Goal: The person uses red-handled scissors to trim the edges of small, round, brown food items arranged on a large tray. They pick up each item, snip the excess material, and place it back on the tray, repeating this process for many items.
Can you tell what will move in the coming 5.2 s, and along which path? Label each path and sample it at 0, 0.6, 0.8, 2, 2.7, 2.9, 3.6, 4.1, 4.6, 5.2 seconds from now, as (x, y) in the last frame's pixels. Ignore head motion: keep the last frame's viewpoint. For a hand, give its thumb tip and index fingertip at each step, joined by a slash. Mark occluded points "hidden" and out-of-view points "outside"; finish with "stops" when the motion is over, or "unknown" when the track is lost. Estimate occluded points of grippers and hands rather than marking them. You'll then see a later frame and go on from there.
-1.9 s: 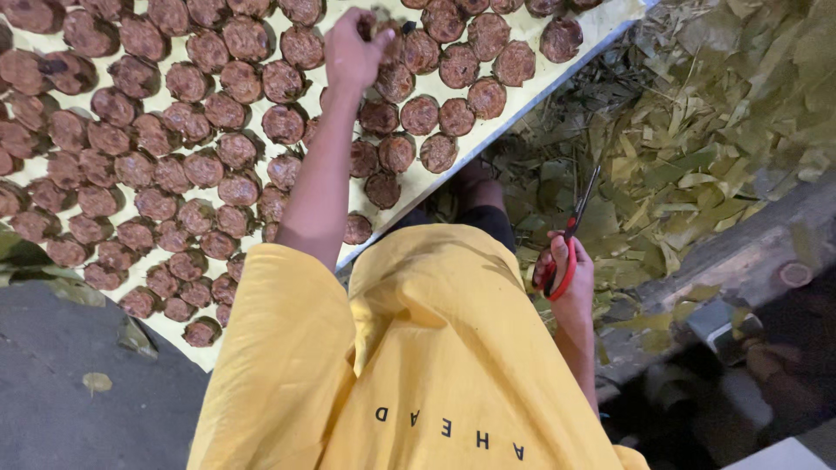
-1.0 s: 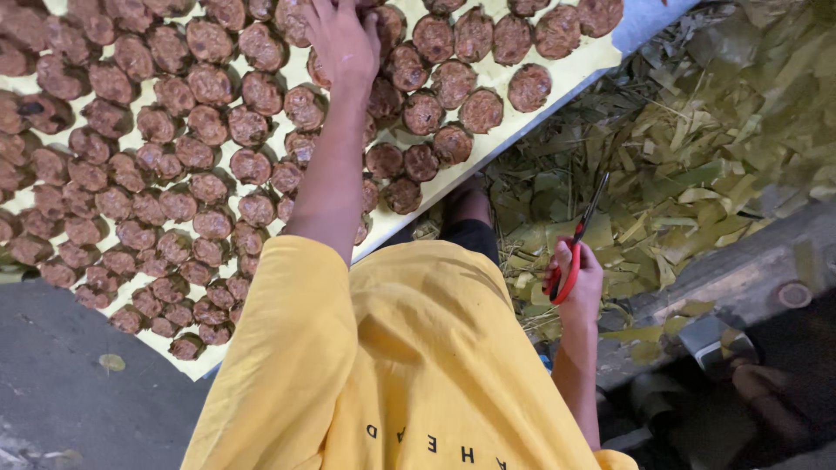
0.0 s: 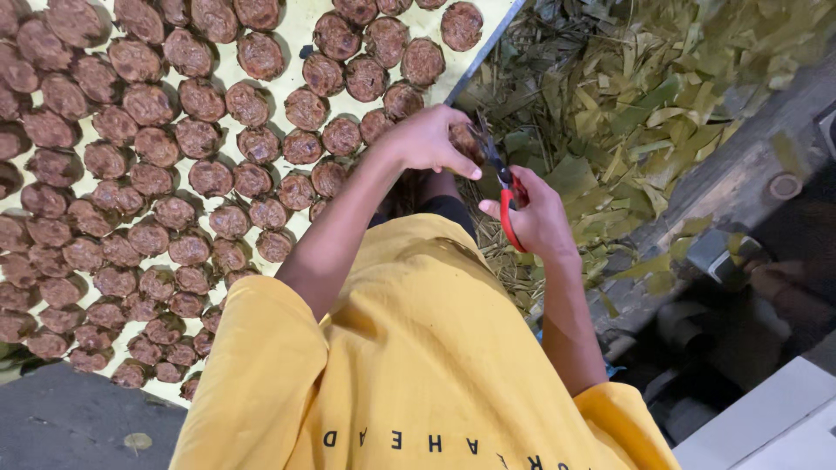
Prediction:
red-handled scissors: (504, 183) (485, 205) (494, 200) (474, 158) (505, 170) (508, 170) (520, 187) (516, 196) (519, 193) (513, 185)
round brown cake: (462, 141) (453, 166) (446, 156) (437, 76) (493, 110) (493, 109) (459, 147) outside stops
round brown cake: (355, 7) (355, 7) (355, 7) (355, 7) (355, 7) (355, 7) (355, 7) (355, 7) (391, 15) (486, 152)
left hand: (473, 177)/(472, 147) (459, 189)/(459, 172) (448, 172)/(449, 157) (445, 77)/(423, 56) (496, 110)/(481, 85) (498, 112)/(486, 83) (462, 155)/(460, 130) (364, 8)/outside (401, 50)/(392, 18) (489, 154)/(483, 143)
right hand: (479, 207)/(504, 177) (472, 224)/(477, 207) (481, 213)/(483, 206) (454, 174)/(468, 158) (493, 184)/(484, 174) (492, 188)/(491, 177) (495, 203)/(512, 183) (497, 206)/(507, 193) (497, 200)/(512, 182) (488, 209)/(511, 183)

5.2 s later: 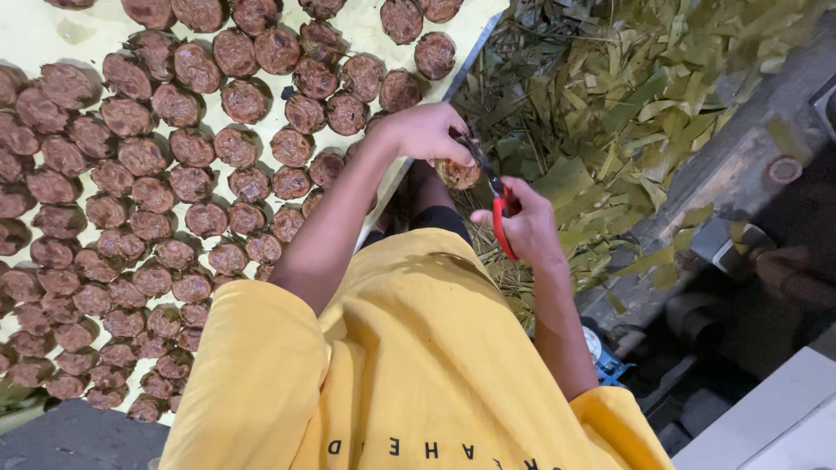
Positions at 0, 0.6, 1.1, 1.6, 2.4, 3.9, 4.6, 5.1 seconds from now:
red-handled scissors: (496, 192) (498, 198) (524, 196) (521, 192) (522, 185) (508, 200) (509, 198) (512, 204)
round brown cake: (321, 5) (321, 5) hidden hidden (520, 120) (477, 151) (427, 168) (112, 42)
round brown cake: (458, 166) (436, 170) (365, 31) stops
left hand: (468, 164)/(464, 152) (444, 167)/(442, 157) (324, 3)/(311, 2) unknown
right hand: (473, 217)/(495, 189) (481, 217)/(485, 203) (510, 200)/(511, 194) (501, 199)/(507, 187) (495, 201)/(505, 169) (486, 220)/(494, 203) (497, 217)/(495, 200) (501, 208)/(499, 206)

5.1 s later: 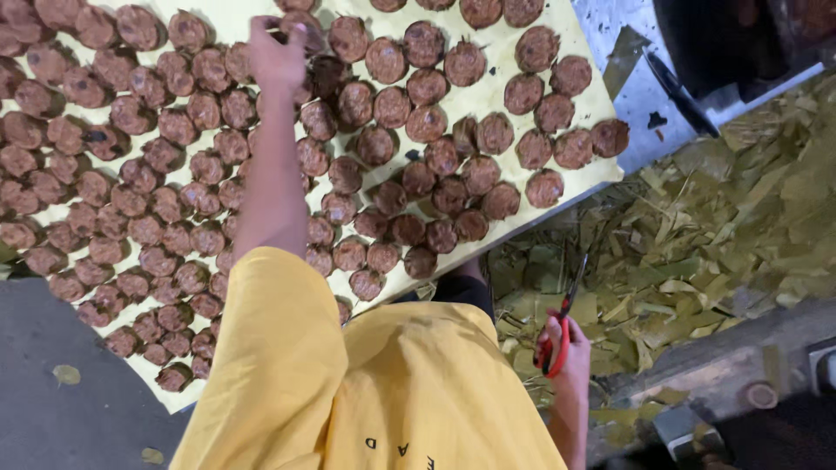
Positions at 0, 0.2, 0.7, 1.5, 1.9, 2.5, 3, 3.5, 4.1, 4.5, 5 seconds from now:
red-handled scissors: (563, 317) (575, 303) (553, 283) (579, 317) (570, 309) (587, 303) (598, 301) (556, 271) (570, 311) (567, 287) (573, 285)
round brown cake: (300, 33) (306, 30) (321, 21) stops
round brown cake: (347, 38) (347, 38) (432, 77) (579, 265) (590, 233) (410, 88) (378, 22) stops
round brown cake: (385, 59) (385, 59) (385, 59) (385, 59) (385, 59) (385, 59) (406, 70) (526, 209) (576, 246) (589, 237) (560, 211)
left hand: (301, 25)/(277, 19) (304, 31)/(276, 8) (436, 84)/(420, 52) (580, 272)/(576, 252) (589, 234)/(577, 211) (413, 86)/(401, 80) (412, 87)/(389, 46) (529, 219)/(529, 195) (575, 253)/(571, 233) (585, 245)/(567, 223) (555, 210)/(532, 193)
right hand: (553, 316)/(548, 312) (564, 305)/(561, 299) (527, 280)/(553, 263) (564, 317)/(561, 311) (556, 302)/(557, 296) (588, 305)/(569, 296) (594, 300)/(580, 291) (529, 290)/(564, 270) (553, 313)/(551, 310) (558, 284)/(550, 281) (565, 278)/(555, 286)

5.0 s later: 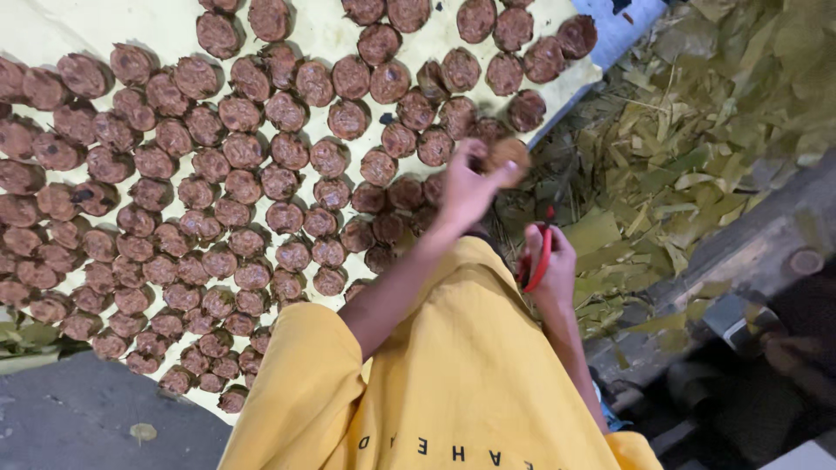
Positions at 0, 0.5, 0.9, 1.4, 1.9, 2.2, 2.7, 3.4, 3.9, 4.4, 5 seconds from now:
red-handled scissors: (546, 232) (562, 232) (554, 240) (520, 224) (535, 244) (536, 241) (542, 249) (524, 236) (565, 228) (562, 232) (523, 206)
round brown cake: (507, 161) (451, 122) (401, 87) (328, 36) stops
round brown cake: (364, 7) (364, 7) (347, 14) (526, 159) (528, 170) (534, 203) (518, 208) (501, 186) (406, 43) (371, 19) (371, 19)
round brown cake: (408, 10) (408, 10) (408, 10) (408, 10) (408, 10) (408, 10) (408, 10) (408, 10) (408, 10) (425, 32) (533, 152)
left hand: (506, 161)/(480, 150) (335, 30)/outside (362, 15)/outside (513, 179)/(504, 118) (512, 179)/(504, 136) (510, 179)/(525, 169) (516, 161)/(515, 192) (513, 144)/(502, 166) (410, 53)/(411, 50) (417, 51)/(403, 16) (530, 154)/(503, 129)
right hand: (534, 228)/(529, 237) (550, 230)/(544, 241) (533, 238)/(535, 235) (501, 235)/(503, 224) (522, 250)/(516, 240) (524, 252)/(520, 237) (518, 267)/(535, 243) (508, 254)/(511, 236) (550, 238)/(548, 218) (544, 238)/(550, 223) (502, 215)/(514, 203)

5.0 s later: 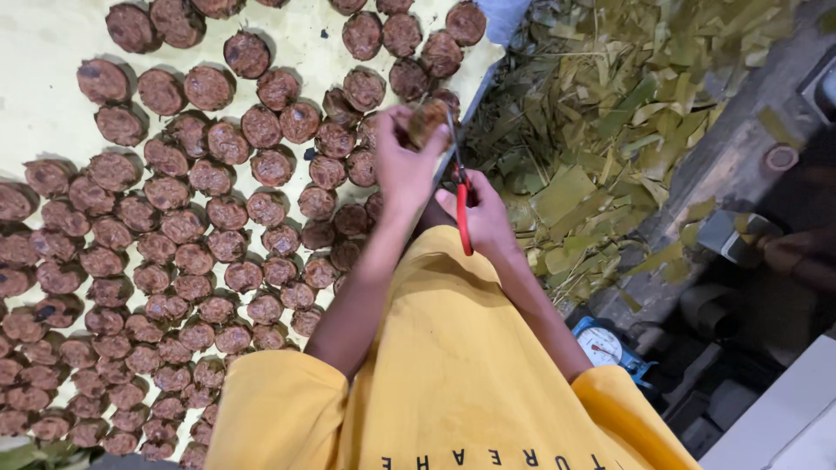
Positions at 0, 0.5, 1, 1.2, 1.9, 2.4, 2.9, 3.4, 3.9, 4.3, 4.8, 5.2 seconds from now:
red-handled scissors: (460, 180) (506, 198) (516, 211) (534, 210) (528, 211) (471, 196) (483, 188) (502, 188) (525, 203) (524, 201) (539, 202) (543, 205)
round brown cake: (427, 124) (467, 156) (457, 173) (380, 80) (311, 29) stops
round brown cake: (278, 87) (278, 87) (278, 87) (278, 87) (291, 89) (382, 85) (462, 124) (486, 127) (483, 145) (473, 181) (344, 98) (289, 66)
round brown cake: (261, 125) (261, 125) (261, 125) (261, 125) (261, 125) (261, 125) (261, 125) (261, 125) (261, 125) (261, 125) (261, 125) (271, 99)
left hand: (443, 128)/(412, 112) (466, 153)/(461, 123) (469, 170)/(473, 150) (401, 100)/(400, 79) (301, 102)/(277, 97) (398, 112)/(366, 71) (463, 142)/(442, 105) (476, 144)/(455, 111) (481, 144)/(483, 114) (487, 169)/(479, 159) (364, 107)/(361, 98) (286, 117)/(264, 88)
right hand: (441, 194)/(452, 180) (479, 216)/(501, 189) (494, 227)/(505, 208) (512, 221)/(519, 209) (507, 221)/(517, 206) (449, 204)/(468, 180) (471, 193)/(468, 197) (514, 194)/(482, 193) (499, 209)/(518, 180) (499, 222)/(518, 192) (522, 213)/(525, 200) (524, 211)/(532, 198)

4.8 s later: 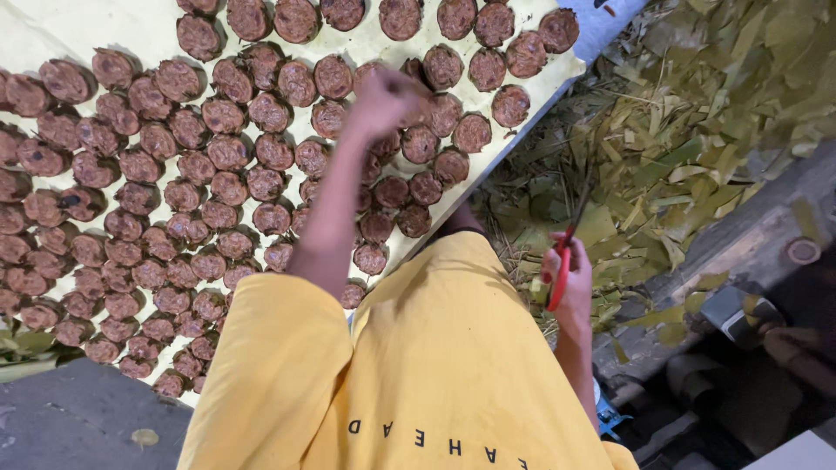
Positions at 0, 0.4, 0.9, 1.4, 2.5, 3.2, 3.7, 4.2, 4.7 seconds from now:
red-handled scissors: (566, 244) (567, 247) (524, 235) (548, 231) (543, 255) (577, 254) (575, 255) stops
round brown cake: (410, 98) (363, 53) stops
round brown cake: (333, 76) (331, 77) (453, 111) (557, 188) (497, 229) (344, 98) stops
left hand: (419, 106)/(418, 96) (335, 93)/(320, 58) (448, 115)/(431, 90) (541, 179)/(522, 139) (500, 232)/(498, 207) (272, 64)/(231, 65) (294, 83)/(257, 68) (275, 91)/(281, 53) (263, 78)/(232, 47)
right hand: (547, 250)/(551, 237) (548, 249)/(558, 236) (497, 242)/(526, 217) (529, 236)/(531, 230) (525, 269)/(529, 253) (565, 260)/(562, 250) (559, 260)/(560, 250) (559, 265)/(561, 256) (550, 261)/(558, 250)

